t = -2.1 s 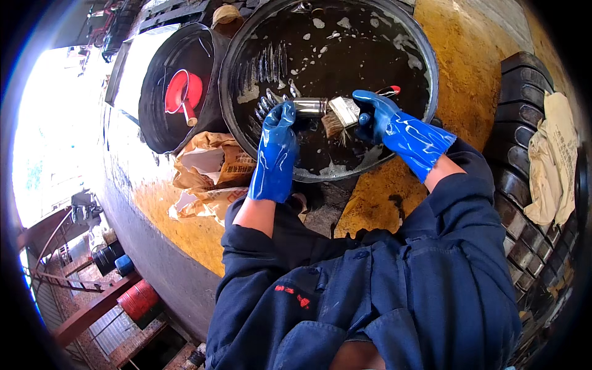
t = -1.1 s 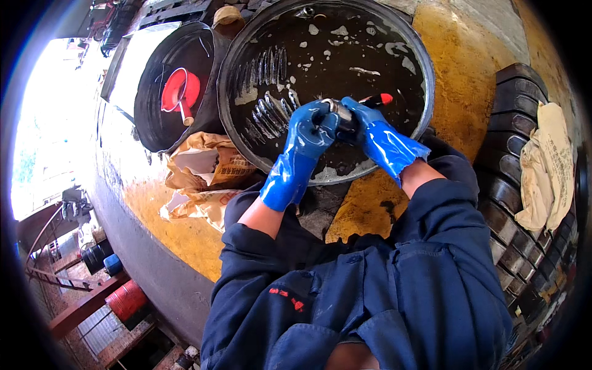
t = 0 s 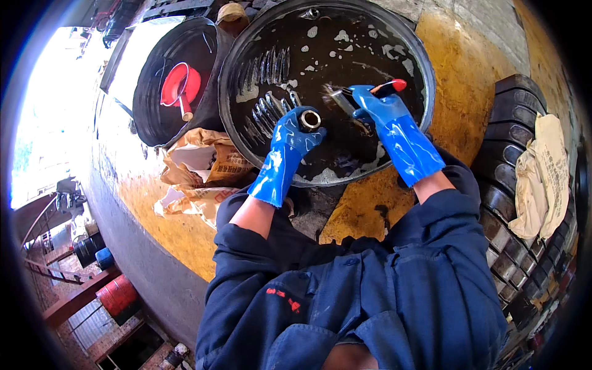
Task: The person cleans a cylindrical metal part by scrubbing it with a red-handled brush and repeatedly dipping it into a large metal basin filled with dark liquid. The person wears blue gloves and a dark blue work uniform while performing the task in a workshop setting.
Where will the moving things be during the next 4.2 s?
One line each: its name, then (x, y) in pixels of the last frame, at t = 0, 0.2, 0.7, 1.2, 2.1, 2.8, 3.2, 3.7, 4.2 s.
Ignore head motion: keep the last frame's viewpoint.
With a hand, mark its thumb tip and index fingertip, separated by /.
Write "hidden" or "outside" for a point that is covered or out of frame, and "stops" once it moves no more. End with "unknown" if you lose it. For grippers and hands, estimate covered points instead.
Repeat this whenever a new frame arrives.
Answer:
red-handled paintbrush: (361, 96) (341, 105) (354, 111) (346, 119) (342, 116) (332, 122) (354, 128) (360, 134) (363, 130)
cylindrical metal sleeve: (309, 121) (303, 125) (304, 128) (312, 133) (302, 127) (308, 126) (294, 110) (241, 96) hidden
left hand: (323, 131)/(314, 114) (320, 136)/(311, 120) (317, 143)/(309, 121) (315, 147)/(319, 125) (304, 130)/(308, 109) (316, 138)/(313, 123) (312, 121)/(305, 104) (258, 89)/(254, 85) (279, 112)/(261, 108)
right hand: (352, 91)/(349, 97) (331, 102)/(326, 105) (349, 111)/(341, 107) (334, 128)/(339, 127) (333, 102)/(334, 114) (325, 126)/(325, 120) (348, 131)/(348, 121) (355, 136)/(357, 132) (357, 132)/(361, 130)

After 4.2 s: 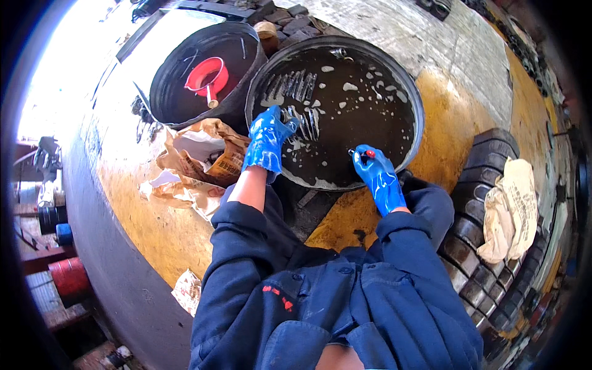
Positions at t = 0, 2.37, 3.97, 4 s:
red-handled paintbrush: (362, 154) (367, 152) (340, 162) (339, 162)
left hand: (297, 123)/(280, 117) (190, 134)/(195, 126) (325, 114)/(321, 114) (326, 114)/(321, 114)
right hand: (356, 154)/(359, 153) (359, 153)/(361, 155) (341, 166)/(348, 160) (340, 166)/(348, 160)

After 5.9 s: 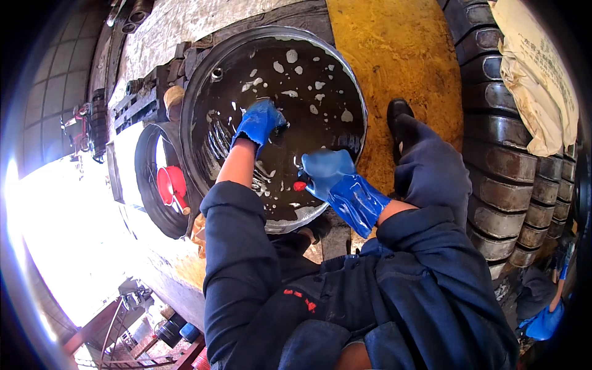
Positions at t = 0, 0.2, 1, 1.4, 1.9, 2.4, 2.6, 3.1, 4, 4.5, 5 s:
red-handled paintbrush: (302, 179) (298, 183) (300, 182) (299, 182) (300, 167) (280, 174) (295, 136) (297, 131) (306, 144) (310, 135) (307, 132)
cylindrical metal sleeve: hidden hidden hidden hidden (270, 128) (270, 178) (283, 159) (291, 174) (299, 171) (308, 172) (288, 171)
left hand: (278, 120)/(274, 109) (275, 117)/(271, 109) (284, 104)/(285, 103) (280, 113)/(277, 112) (254, 139)/(268, 132) (262, 173)/(278, 166) (269, 164)/(287, 157) (277, 167)/(291, 166) (296, 173)/(302, 171) (307, 172)/(303, 174) (304, 177)/(308, 173)
right hand: (308, 179)/(311, 163) (306, 180)/(308, 167) (310, 179)/(311, 166) (306, 183)/(309, 168) (305, 171)/(311, 162) (272, 189)/(267, 184) (290, 143)/(291, 142) (289, 136)/(300, 139) (299, 153)/(311, 152) (301, 146)/(311, 143) (298, 141)/(309, 135)

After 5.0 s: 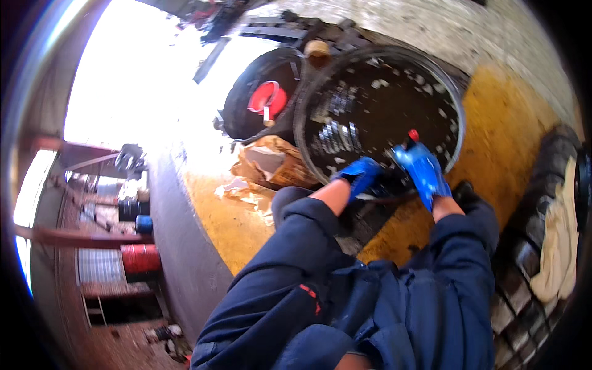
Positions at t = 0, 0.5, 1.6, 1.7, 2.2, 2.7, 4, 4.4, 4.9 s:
red-handled paintbrush: (407, 148) (403, 130) (403, 150) (404, 151) (403, 151) (397, 132) (413, 142) (393, 130) (385, 145)
cylindrical metal sleeve: (374, 161) (361, 151) (381, 167) (375, 174) (374, 178) (371, 153) (372, 143) (360, 146) (357, 150)
left hand: (383, 173)/(385, 174) (356, 158)/(360, 152) (373, 170)/(382, 157) (371, 172)/(373, 159) (372, 180)/(370, 179) (356, 154)/(361, 146) (364, 134)/(377, 138) (350, 131)/(363, 145) (356, 138)/(363, 148)
right hand: (398, 148)/(406, 151) (396, 126)/(403, 132) (393, 149)/(400, 158) (395, 153)/(402, 163) (392, 151)/(399, 163) (387, 130)/(389, 135) (407, 138)/(410, 144) (393, 125)/(395, 136) (380, 145)/(375, 136)

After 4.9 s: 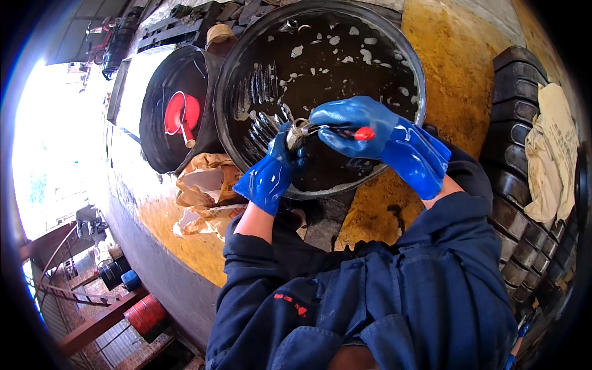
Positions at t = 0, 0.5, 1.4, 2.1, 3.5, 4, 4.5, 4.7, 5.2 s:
red-handled paintbrush: (335, 129) (343, 121) (340, 115) (334, 117) (364, 119) (347, 115) (353, 108) (340, 126) (343, 118)
cylindrical metal sleeve: (296, 135) (300, 132) (296, 126) (293, 130) (340, 140) (323, 137) (310, 143) (312, 149) (314, 142)
left hand: (291, 121)/(303, 131) (285, 121)/(294, 118) (281, 124)/(284, 110) (284, 132)/(287, 122) (346, 156)/(338, 131) (339, 147)/(338, 131) (323, 159)/(324, 139) (322, 165)/(327, 143) (321, 155)/(324, 135)
right hand: (329, 133)/(318, 123) (333, 107)/(338, 119) (336, 101)/(337, 111) (336, 119)/(335, 113) (356, 121)/(363, 131) (336, 120)/(335, 123) (345, 111)/(347, 113) (331, 131)/(325, 132) (328, 125)/(341, 129)

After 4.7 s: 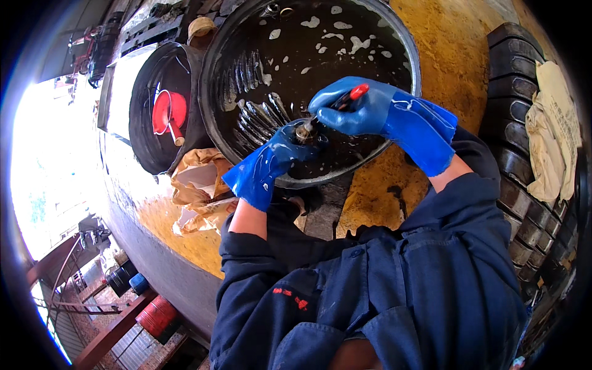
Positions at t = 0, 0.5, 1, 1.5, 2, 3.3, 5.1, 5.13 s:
red-handled paintbrush: (331, 108) (334, 100) (355, 92) (333, 105) (323, 114) (346, 98) (351, 80) (351, 76)
cylindrical metal sleeve: (304, 134) (306, 127) (294, 120) (297, 116) (306, 137) (302, 125) (310, 104) (306, 102)
left hand: (316, 151)/(320, 127) (315, 140)/(316, 119) (299, 123)/(293, 108) (295, 120)/(297, 101) (322, 134)/(324, 131) (307, 131)/(301, 118) (322, 111)/(305, 99) (316, 107)/(300, 98)
right hand: (322, 115)/(317, 116) (319, 108)/(333, 111) (342, 94)/(356, 106) (323, 91)/(324, 104) (322, 119)/(315, 111) (331, 100)/(341, 105) (343, 83)/(343, 80) (345, 83)/(344, 79)

